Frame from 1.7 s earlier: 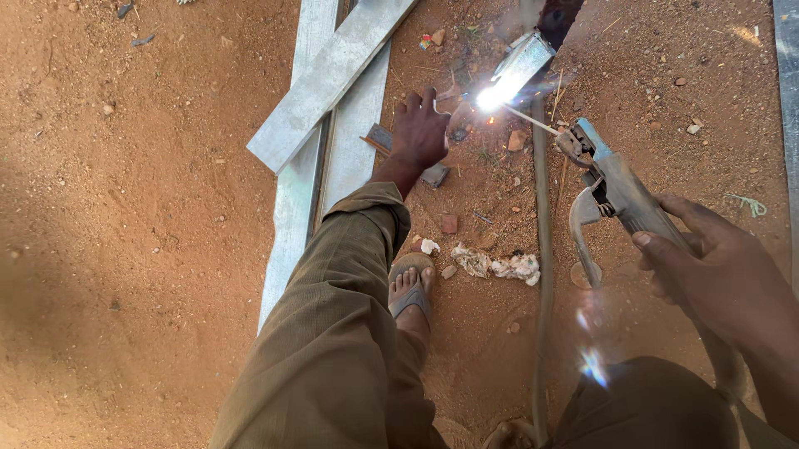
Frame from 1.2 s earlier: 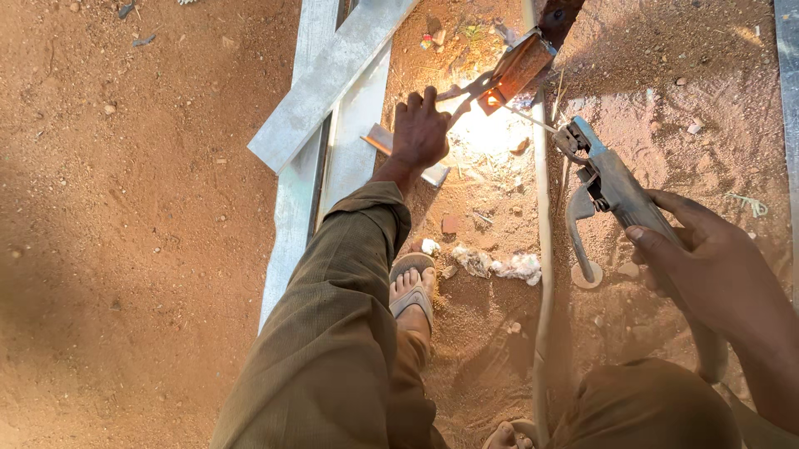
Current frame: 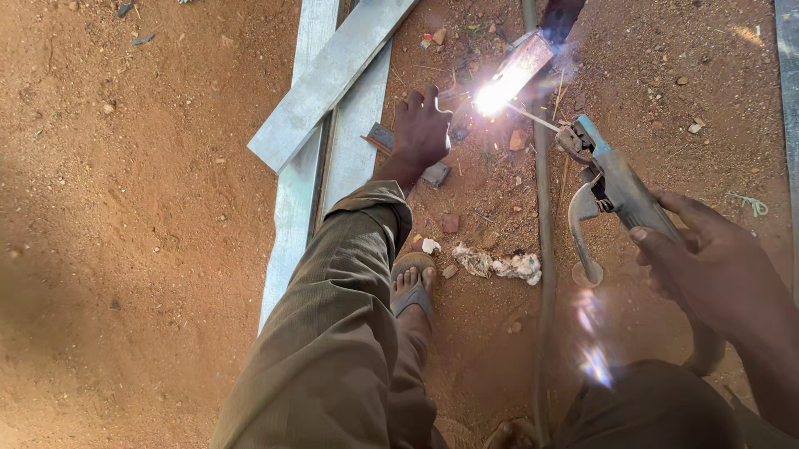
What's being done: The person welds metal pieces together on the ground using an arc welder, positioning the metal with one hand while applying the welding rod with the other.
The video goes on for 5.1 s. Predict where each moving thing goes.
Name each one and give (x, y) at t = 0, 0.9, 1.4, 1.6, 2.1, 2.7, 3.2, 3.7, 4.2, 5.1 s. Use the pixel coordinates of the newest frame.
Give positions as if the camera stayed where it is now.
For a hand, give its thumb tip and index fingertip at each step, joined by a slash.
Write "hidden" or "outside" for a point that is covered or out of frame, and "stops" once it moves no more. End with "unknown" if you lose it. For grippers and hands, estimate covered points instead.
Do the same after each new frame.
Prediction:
electrode holder with welding rod: (619, 183) (617, 181) (609, 180) (610, 179) (613, 180) (609, 180) (604, 178) stops
left hand: (435, 136)/(442, 126) (436, 137)/(441, 125) (436, 131)/(442, 125) (437, 135)/(442, 124) (438, 133)/(445, 119) (436, 134)/(440, 125) (434, 134)/(439, 123) (433, 131)/(444, 101) (434, 131)/(447, 97) (434, 130)/(451, 88)
right hand: (641, 236)/(656, 203) (635, 232)/(652, 201) (623, 228)/(641, 199) (626, 230)/(645, 197) (630, 231)/(649, 198) (626, 229)/(644, 196) (620, 224)/(634, 193) (619, 223)/(633, 190) (613, 222)/(626, 190) (618, 225)/(636, 189)

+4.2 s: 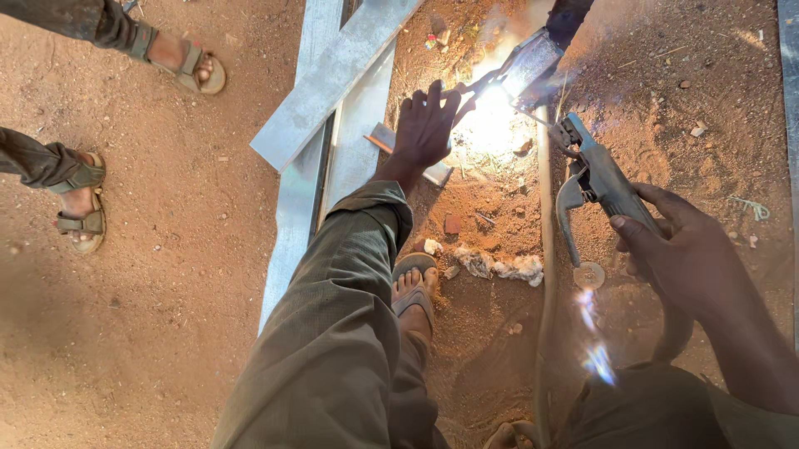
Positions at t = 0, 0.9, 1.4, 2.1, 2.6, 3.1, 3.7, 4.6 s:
electrode holder with welding rod: (604, 178) (608, 178) (607, 179) (595, 175) (595, 173) (595, 172) (591, 172) (586, 172)
right hand: (619, 223)/(632, 192) (624, 226)/(641, 191) (623, 225)/(639, 192) (608, 220)/(619, 189) (608, 218)/(618, 189) (609, 220)/(623, 188) (602, 216)/(613, 186) (599, 216)/(613, 186)

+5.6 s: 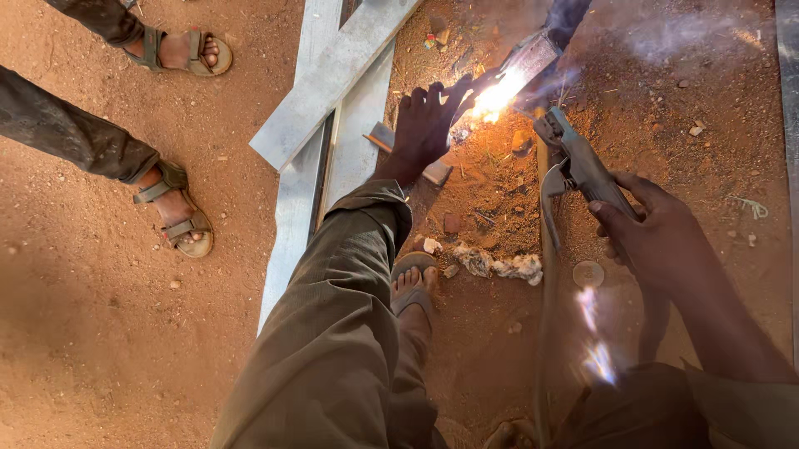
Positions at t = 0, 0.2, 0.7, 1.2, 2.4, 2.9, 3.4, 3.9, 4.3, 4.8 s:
electrode holder with welding rod: (584, 167) (584, 166) (581, 162) (578, 165) (572, 162) (571, 159) (572, 158) (566, 157) (566, 156) (585, 159)
right hand: (597, 208)/(606, 181) (596, 205)/(609, 178) (591, 203)/(602, 177) (590, 206)/(602, 180) (581, 200)/(590, 177) (581, 196)/(591, 172) (580, 197)/(592, 173) (574, 195)/(584, 171) (575, 193)/(584, 171) (596, 204)/(610, 177)

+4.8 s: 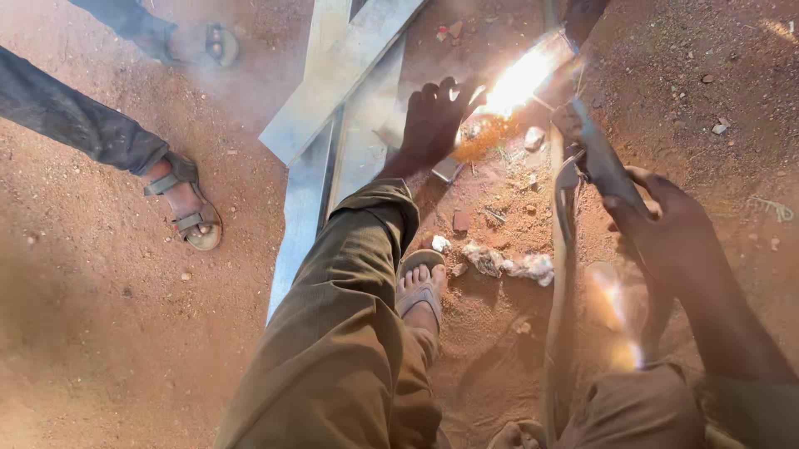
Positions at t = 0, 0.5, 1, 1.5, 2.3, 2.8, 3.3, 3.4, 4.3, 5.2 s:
electrode holder with welding rod: (602, 160) (650, 239) (677, 248) (667, 253) (683, 258) (684, 251) (617, 219) (607, 211) (598, 212) (587, 217)
pliers with pink handles: (478, 91) (463, 152) (464, 170) (479, 177) (504, 151) (509, 149) (503, 141) (504, 141) (498, 144) (497, 144)
rusty angle iron piece: (531, 71) (487, 136) (481, 154) (503, 156) (542, 123) (544, 122) (542, 121) (546, 118) stops
left hand: (444, 115)/(471, 74) (464, 156)/(447, 148) (457, 191)/(451, 190) (479, 199)/(466, 183) (492, 195)/(493, 165) (496, 189)/(491, 171) (488, 169)/(477, 155) (490, 169)/(479, 152) (497, 171)/(483, 156) (496, 175)/(488, 156)
right hand: (612, 207)/(628, 178) (659, 288)/(679, 259) (681, 295)/(701, 268) (675, 296)/(691, 268) (688, 310)/(702, 283) (688, 302)/(700, 275) (628, 251)/(636, 236) (618, 245)/(625, 231) (615, 262)/(629, 217) (606, 269)/(614, 227)

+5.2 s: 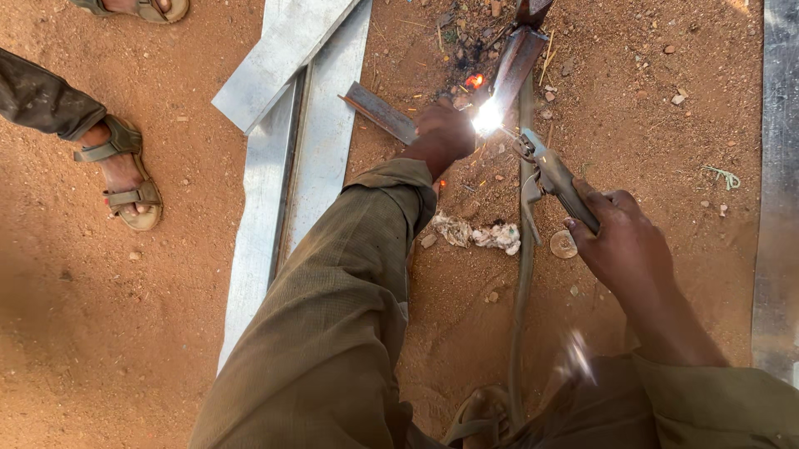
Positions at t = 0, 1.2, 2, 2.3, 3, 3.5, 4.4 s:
electrode holder with welding rod: (553, 173) (549, 178) (550, 179) (550, 180) (553, 177) (583, 179) (582, 164)
left hand: (464, 138)/(456, 119) (461, 142)/(471, 108) (464, 142)/(467, 115) (465, 138)/(472, 108) (467, 142)/(455, 116) (462, 129)/(452, 106) (472, 131)/(462, 101)
right hand: (572, 224)/(579, 182) (568, 231)/(577, 189) (568, 232)/(576, 192) (569, 231)/(576, 190) (580, 231)/(589, 188) (602, 220)/(616, 189) (605, 201)/(610, 174)

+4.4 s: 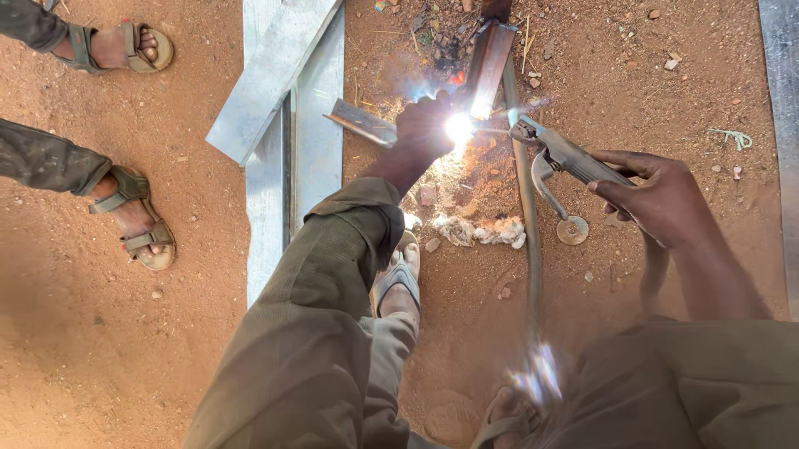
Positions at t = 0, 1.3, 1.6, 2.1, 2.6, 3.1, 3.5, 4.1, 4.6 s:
electrode holder with welding rod: (566, 153) (564, 148) (563, 147) (561, 146) (560, 146) (559, 144) (557, 143) stops
left hand: (455, 133)/(441, 105) (452, 121)/(469, 83) (454, 132)/(455, 97) (464, 120)/(469, 89) (469, 114)/(471, 82) (454, 123)/(465, 93) (440, 133)/(439, 107) (466, 119)/(467, 90) (455, 109)/(461, 86)
right hand: (594, 189)/(596, 159) (591, 183)/(597, 156) (589, 183)/(593, 152) (587, 180)/(591, 153) (585, 180)/(591, 150) (583, 176)/(588, 148) (581, 175)/(587, 147) stops

